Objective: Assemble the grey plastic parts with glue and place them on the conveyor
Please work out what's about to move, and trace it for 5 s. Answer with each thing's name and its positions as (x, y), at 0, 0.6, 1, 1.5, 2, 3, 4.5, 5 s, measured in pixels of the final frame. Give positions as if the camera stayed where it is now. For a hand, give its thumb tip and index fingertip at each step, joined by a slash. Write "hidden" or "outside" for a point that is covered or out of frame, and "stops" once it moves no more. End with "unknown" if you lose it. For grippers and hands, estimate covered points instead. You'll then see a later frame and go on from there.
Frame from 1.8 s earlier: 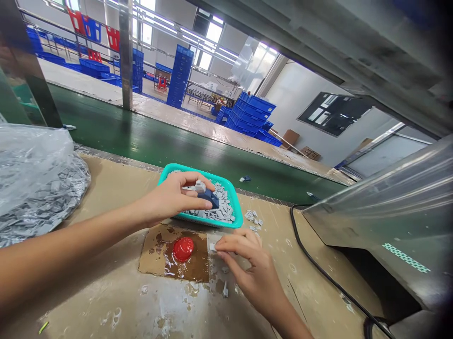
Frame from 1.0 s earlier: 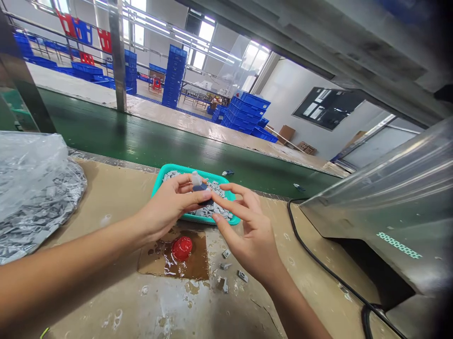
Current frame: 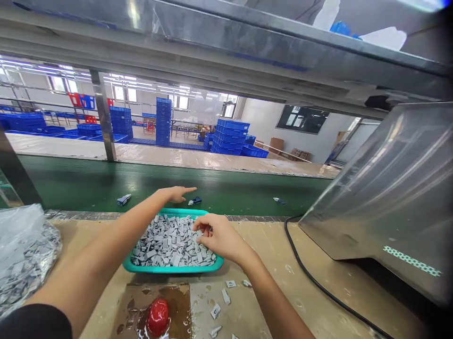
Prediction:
blue and grey plastic assembly: (195, 201) (169, 225) (136, 251) (150, 255) (142, 250) (167, 264) hidden (117, 199)
blue and grey plastic assembly: (279, 201) (279, 201) (279, 201) (279, 201) (279, 201) (279, 201) (279, 201) (224, 214)
small grey plastic piece: (199, 234) (189, 233) (183, 253) (174, 286) (178, 325) (173, 266) hidden hidden
left hand: (186, 200)/(189, 192) (185, 226)/(182, 224) (158, 268)/(150, 263) (162, 263)/(167, 253) (147, 245)/(161, 235) (159, 283)/(163, 252) (160, 195)/(158, 190) (194, 189)/(193, 191)
right hand: (201, 239)/(194, 234) (181, 236)/(191, 238) (159, 272)/(143, 278) (186, 294)/(171, 297) (188, 319)/(179, 333) (181, 270)/(172, 270) (196, 248)/(184, 248) (196, 241)/(187, 241)

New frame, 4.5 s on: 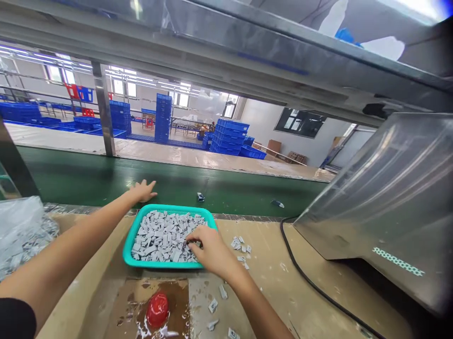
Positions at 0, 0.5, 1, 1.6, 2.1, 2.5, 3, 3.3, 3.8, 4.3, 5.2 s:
blue and grey plastic assembly: (201, 197) (172, 213) (134, 234) (129, 312) (117, 254) (120, 250) (130, 257) (122, 270) (128, 291) (121, 266) (92, 208)
small grey plastic piece: hidden hidden hidden hidden (180, 330) (179, 327) (180, 327) (179, 331) (171, 276) hidden hidden
left hand: (160, 193)/(158, 188) (195, 188)/(193, 190) (157, 236)/(161, 228) (154, 301)/(159, 308) (141, 240)/(153, 222) (143, 241)/(152, 218) (150, 258)/(160, 235) (154, 267)/(157, 252) (159, 291)/(155, 272) (149, 243)/(155, 239) (181, 193)/(181, 187)
right hand: (196, 246)/(184, 246) (196, 239)/(187, 239) (181, 237)/(174, 238) (170, 297)/(156, 304) (192, 327)/outside (190, 325)/(180, 338) (190, 324)/outside (192, 324)/outside (181, 279)/(174, 279) (164, 271)/(153, 248) (202, 233)/(191, 233)

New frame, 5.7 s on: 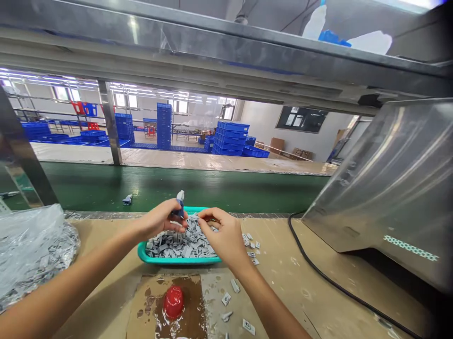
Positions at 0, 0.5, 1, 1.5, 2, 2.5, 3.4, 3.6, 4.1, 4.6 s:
blue and grey plastic assembly: (179, 204) (162, 226) (160, 222) (159, 223) (157, 234) (162, 253) (135, 193) (143, 194) (87, 202) (87, 202)
small grey plastic piece: (196, 217) (180, 243) (197, 307) (195, 314) (198, 303) (188, 248) hidden hidden hidden hidden
left hand: (184, 202)/(186, 210) (183, 237)/(173, 235) (170, 221)/(169, 225) (175, 223)/(175, 222) (181, 243)/(177, 230) (188, 264)/(185, 252) (145, 190)/(147, 195) (153, 195)/(150, 196) (199, 236)/(203, 236) (195, 248)/(183, 236)
right hand: (203, 219)/(197, 220) (186, 238)/(178, 241) (207, 310)/(198, 318) (205, 315)/(196, 325) (210, 303)/(200, 308) (197, 252)/(189, 253) (202, 240)/(194, 242) (201, 241)/(196, 246) (203, 231)/(193, 230) (198, 238)/(192, 242)

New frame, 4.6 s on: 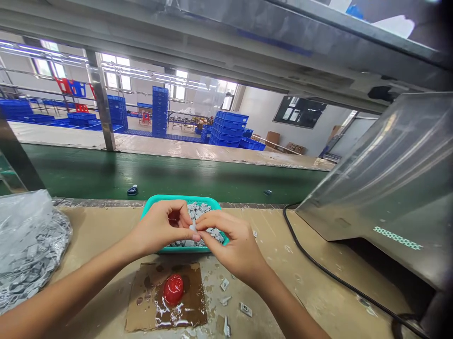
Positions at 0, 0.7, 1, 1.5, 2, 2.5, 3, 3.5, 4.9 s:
blue and grey plastic assembly: (268, 192) (268, 192) (268, 192) (268, 192) (268, 192) (233, 189) (217, 172) (165, 236) (150, 214)
small grey plastic piece: (193, 228) (207, 265) (200, 283) (196, 297) (197, 299) (200, 303) (203, 300) (200, 218) hidden
left hand: (199, 240)/(186, 227) (176, 208)/(179, 203) (173, 213)/(177, 213) (173, 214)/(175, 215) (176, 206)/(180, 195) (234, 191)/(233, 188) (214, 179)/(213, 176) (186, 237)/(177, 218) (143, 190)/(150, 188)
right hand: (202, 230)/(196, 234) (217, 267)/(210, 268) (210, 281)/(203, 288) (206, 292)/(199, 304) (208, 295)/(202, 309) (200, 297)/(208, 306) (208, 305)/(207, 310) (205, 227)/(202, 223) (218, 151)/(217, 150)

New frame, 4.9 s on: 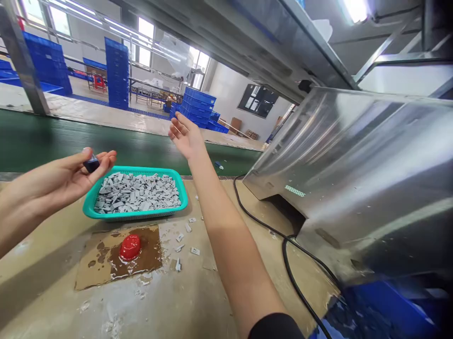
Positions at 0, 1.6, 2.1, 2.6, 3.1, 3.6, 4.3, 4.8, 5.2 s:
blue and grey plastic assembly: (91, 164) (87, 165) (67, 153) (67, 153) (67, 153) (67, 153) hidden hidden hidden
blue and grey plastic assembly: (219, 166) (219, 166) (219, 166) (219, 166) (219, 166) (219, 166) (219, 166) (130, 140) (96, 151)
left hand: (89, 152)/(98, 149) (85, 152)/(100, 168) (165, 205)/(193, 207) (204, 279)/(240, 255) (202, 231)/(220, 212) (206, 234)/(219, 220) (138, 158)/(154, 156) (128, 146)/(133, 147) (106, 155)/(116, 151)
right hand: (177, 115)/(176, 114) (273, 165)/(258, 171) (255, 138)/(240, 135) (224, 137)/(220, 135) (216, 132)/(214, 131) (213, 131)/(213, 131) (201, 140)/(205, 141) (197, 133)/(201, 134) (162, 181)/(165, 180)

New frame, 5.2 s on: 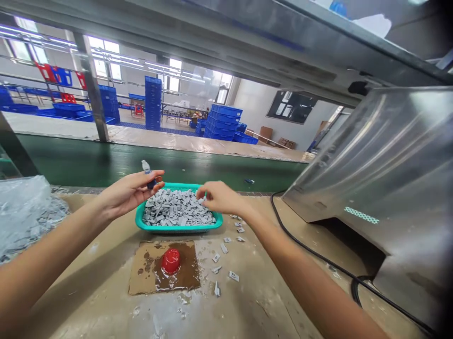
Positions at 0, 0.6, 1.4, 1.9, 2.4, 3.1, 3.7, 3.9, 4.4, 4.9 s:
blue and grey plastic assembly: (149, 175) (160, 197) (173, 207) (173, 216) (171, 200) (173, 191) (170, 194) (170, 192) (175, 193) (177, 200)
small grey plastic piece: hidden hidden (183, 218) (191, 237) (191, 269) (189, 271) (189, 264) (189, 262) (189, 260) (186, 254)
left hand: (154, 177)/(162, 174) (172, 198)/(167, 198) (186, 222)/(167, 222) (180, 227)/(168, 230) (166, 214)/(173, 212) (174, 207)/(179, 204) (167, 198)/(176, 190) (168, 196)/(174, 190) (173, 198)/(178, 192) (174, 201)/(179, 193)
right hand: (198, 200)/(202, 200) (201, 207)/(196, 203) (191, 220)/(186, 220) (198, 242)/(193, 243) (200, 268)/(194, 272) (196, 270)/(191, 278) (197, 263)/(191, 268) (197, 260)/(190, 266) (197, 257)/(191, 263) (197, 250)/(190, 256)

